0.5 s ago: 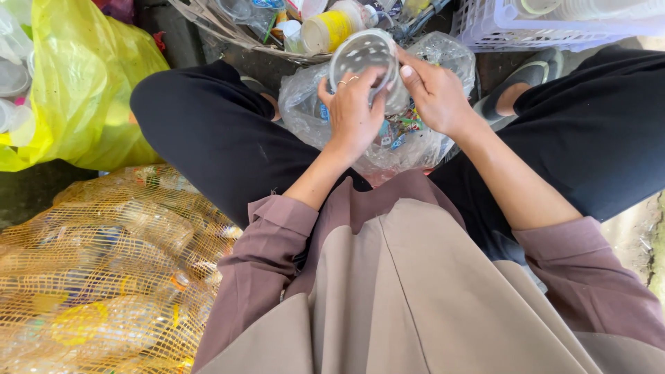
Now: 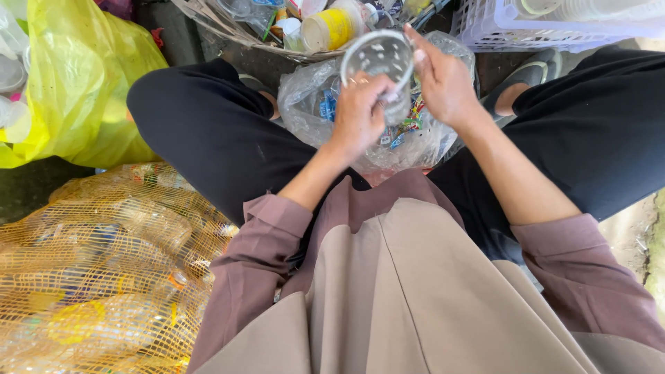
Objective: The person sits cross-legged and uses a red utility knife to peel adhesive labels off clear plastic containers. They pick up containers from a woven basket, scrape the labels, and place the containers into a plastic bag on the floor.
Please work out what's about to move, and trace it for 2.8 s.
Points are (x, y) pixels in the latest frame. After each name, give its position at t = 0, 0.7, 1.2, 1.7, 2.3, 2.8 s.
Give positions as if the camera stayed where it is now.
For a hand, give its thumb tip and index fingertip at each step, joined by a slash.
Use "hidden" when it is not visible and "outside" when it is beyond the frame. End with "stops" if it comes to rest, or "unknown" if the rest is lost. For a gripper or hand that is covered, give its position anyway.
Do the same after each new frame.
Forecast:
clear plastic cup with white print: (378, 71) (359, 62) (375, 75) (381, 78) (362, 60) (377, 80)
left hand: (381, 102)/(391, 93) (372, 87)/(376, 65) (372, 102)/(387, 78) (396, 98)/(396, 88) (377, 86)/(385, 68) (385, 93)/(392, 78)
right hand: (416, 58)/(405, 35) (393, 79)/(387, 52) (404, 64)/(397, 36) (414, 60)/(403, 36) (399, 86)/(397, 51) (401, 68)/(398, 41)

